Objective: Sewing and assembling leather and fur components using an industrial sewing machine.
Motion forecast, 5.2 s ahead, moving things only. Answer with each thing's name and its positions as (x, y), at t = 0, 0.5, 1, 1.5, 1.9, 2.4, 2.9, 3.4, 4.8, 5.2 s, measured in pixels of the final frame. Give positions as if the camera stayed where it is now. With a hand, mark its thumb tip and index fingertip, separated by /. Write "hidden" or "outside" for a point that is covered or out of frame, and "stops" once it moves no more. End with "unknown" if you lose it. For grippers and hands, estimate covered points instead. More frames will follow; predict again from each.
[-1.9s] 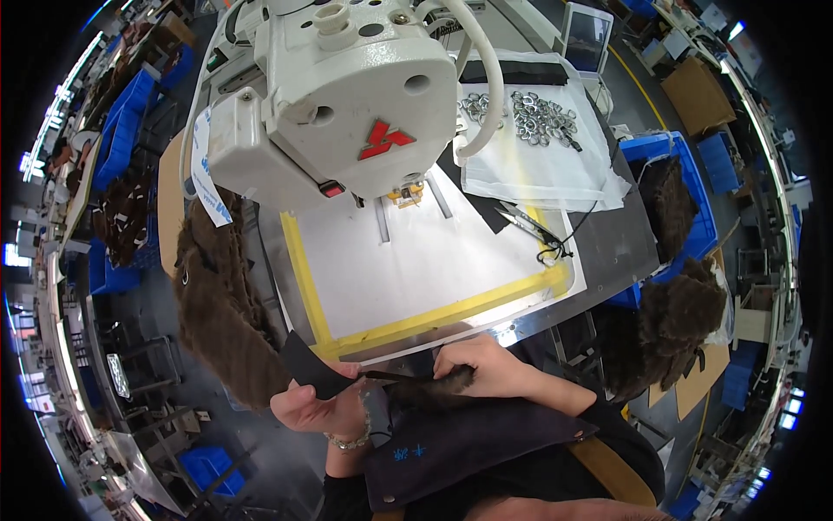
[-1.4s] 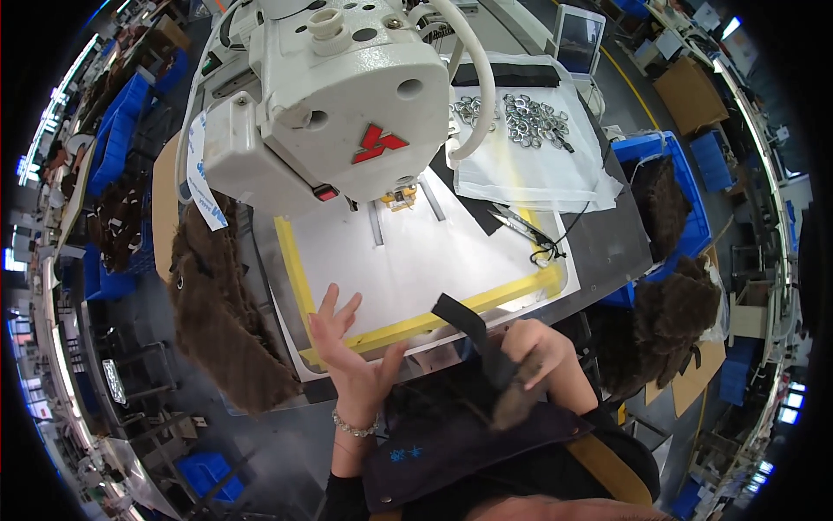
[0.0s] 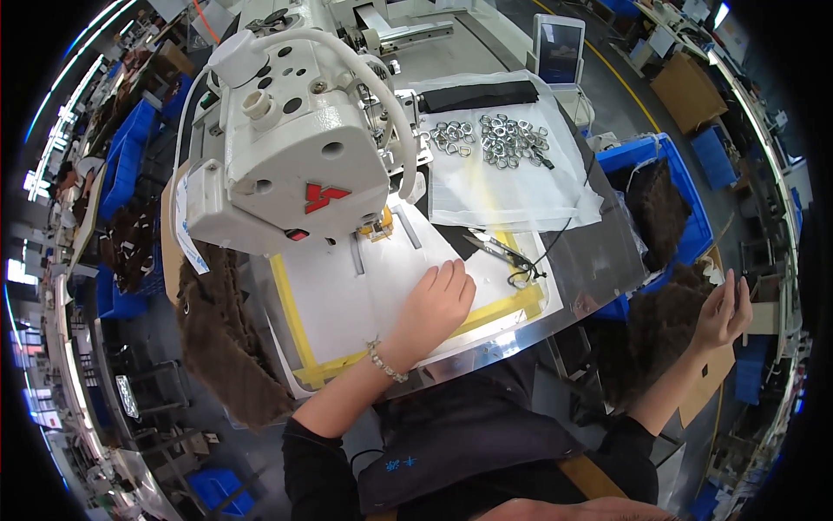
black leather strap: (446, 234) (441, 224) (432, 215) (430, 216) (424, 208) (407, 230) (391, 241) (402, 245) (408, 258) (385, 247)
left hand: (454, 294)/(461, 274) (465, 252)/(471, 239) (461, 248)/(472, 225) (458, 247)/(474, 221) (423, 246)/(431, 232) (404, 281)/(410, 272) (398, 291)/(401, 283) (406, 298)/(414, 287) (417, 320)/(432, 308) (394, 290)/(401, 274)
right hand: (735, 281)/(737, 270) (725, 282)/(730, 277) (496, 261)/(501, 245) (506, 260)/(511, 251) (503, 259)/(508, 256) (445, 287)/(420, 258) (428, 282)/(402, 270) (434, 276)/(413, 265) (428, 255)/(403, 241) (446, 245)/(416, 232)

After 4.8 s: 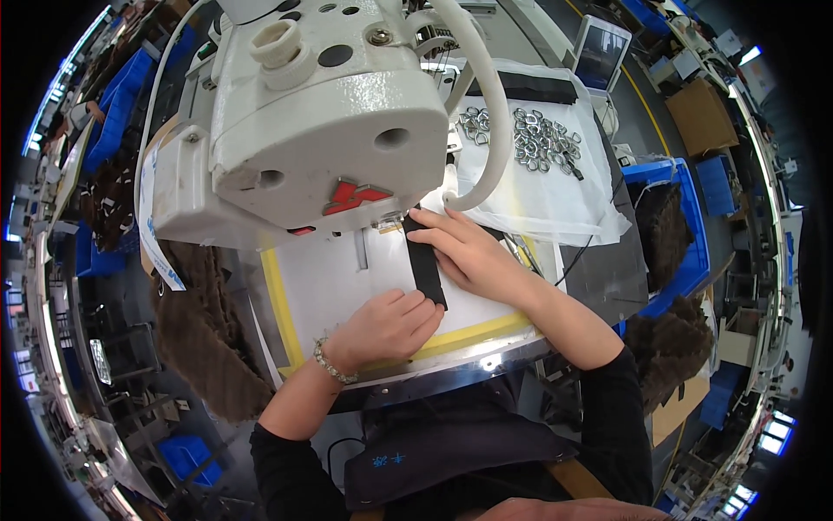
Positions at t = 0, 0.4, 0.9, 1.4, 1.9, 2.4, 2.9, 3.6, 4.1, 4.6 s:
black leather strap: (422, 258) (396, 240) (393, 225) (395, 223) (395, 222) hidden hidden (397, 204) stops
left hand: (420, 322)/(438, 312) (396, 286)/(407, 271) (419, 281)/(416, 245) stops
right hand: (440, 254)/(416, 236) (461, 245)/(431, 227) (455, 254)/(433, 238) (456, 251)/(435, 235) (454, 252)/(435, 235) (455, 253)/(435, 235) (454, 251)/(436, 235) (470, 252)/(451, 236) (733, 332)/(734, 323) (636, 232)/(666, 222)

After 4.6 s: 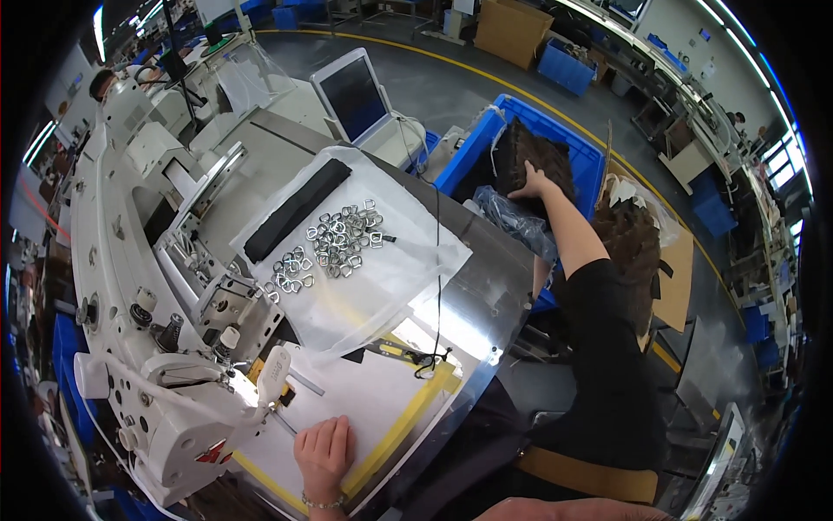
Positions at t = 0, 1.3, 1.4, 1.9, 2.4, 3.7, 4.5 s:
brown fur piece: (534, 163) (408, 392) (397, 409) (389, 427) (405, 433) (400, 428) (404, 439)
left hand: (345, 428)/(342, 420) (374, 420)/(348, 387) (368, 434)/(339, 391) (318, 429)/(320, 436) (351, 453)/(340, 443) (343, 435)/(336, 426) (347, 442)/(339, 427)
right hand: (507, 194)/(527, 157) (430, 496)/(404, 506) (423, 510)/outside (454, 492)/(432, 495) (375, 418)/(358, 426) (367, 400)/(353, 408) (364, 423)/(357, 420)

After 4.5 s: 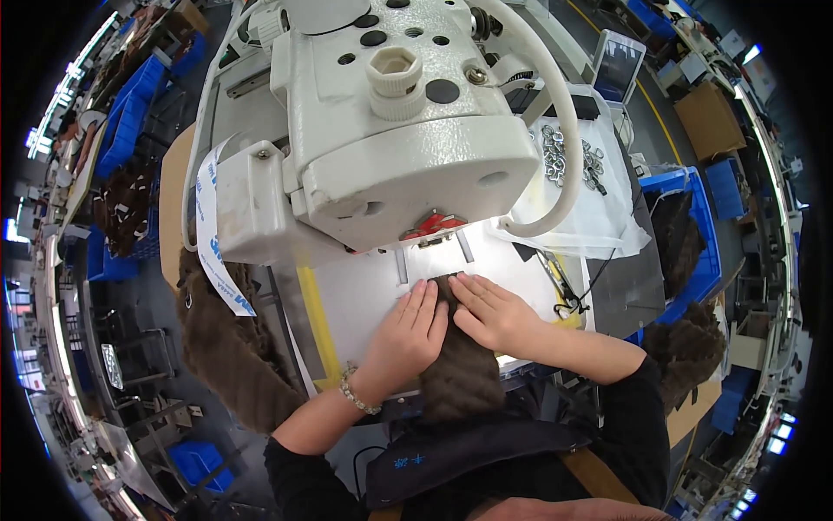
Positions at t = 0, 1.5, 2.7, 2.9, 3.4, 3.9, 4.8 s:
brown fur piece: (459, 358) (458, 343) stops
left hand: (434, 323)/(438, 304) (417, 276)/(426, 256) (410, 277)/(418, 258) (410, 276)/(417, 258) (408, 277)/(417, 258) (407, 275)/(417, 255) (408, 268)/(413, 253)
right hand: (467, 317)/(466, 309) (462, 272)/(461, 267) (462, 270)/(462, 264) (460, 268)/(463, 264) (463, 271)/(465, 265) (462, 266)/(466, 262) (468, 257)/(459, 247)

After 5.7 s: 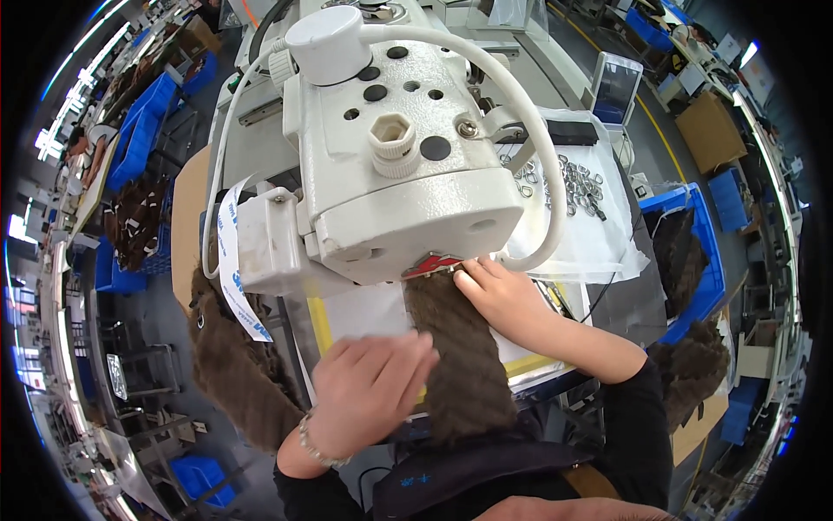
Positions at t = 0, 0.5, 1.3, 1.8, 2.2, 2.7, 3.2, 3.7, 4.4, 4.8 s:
clear plastic bag of black tabs: hidden hidden (654, 278) (654, 278) (625, 273) (625, 265) (700, 274) (640, 236) (579, 256) (587, 274)
left hand: (419, 361)/(423, 348) outside (320, 520)/(328, 518) (438, 389)/(448, 379) (503, 348)/(518, 343) (535, 343)/(555, 337) (536, 355)/(554, 351) (564, 309)/(570, 239) (536, 306)/(534, 269) (563, 357)/(577, 353)
right hand: (475, 295)/(465, 281) (585, 227)/(582, 213) (608, 217)/(608, 210) (683, 242)/(681, 239) (624, 270)/(624, 273) (614, 273)/(630, 253) (710, 295)/(703, 279) (674, 283)/(659, 240) (631, 280)/(636, 234) (618, 339)/(654, 258)

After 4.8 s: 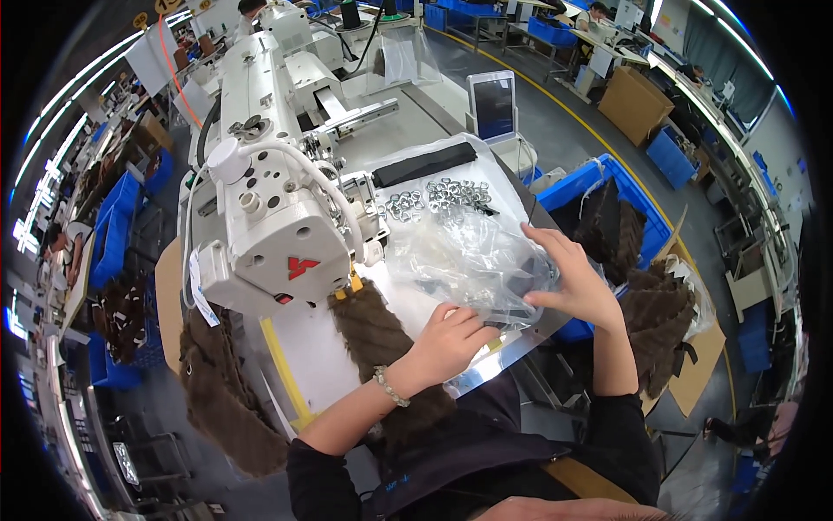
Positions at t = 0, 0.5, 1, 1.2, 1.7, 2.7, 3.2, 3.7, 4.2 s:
clear plastic bag of black tabs: (475, 263) (469, 239) (491, 212) (501, 206) (519, 201) (504, 174) (502, 165) (495, 167) (462, 162)
left hand: (480, 340)/(492, 332) (488, 287)/(496, 276) (503, 237)/(506, 214) (496, 194)/(491, 188) (496, 178)/(490, 170) (446, 266)/(410, 212) (458, 269)/(426, 214) (462, 270)/(433, 213) (436, 214)/(423, 193)
right hand: (524, 308)/(528, 226) (529, 301)/(542, 257) (578, 235)/(581, 217) (583, 213)/(587, 197) (598, 188)/(594, 174) (590, 93)/(582, 81) (582, 70)/(571, 55) (541, 46)/(530, 34) (468, 51)/(466, 40)

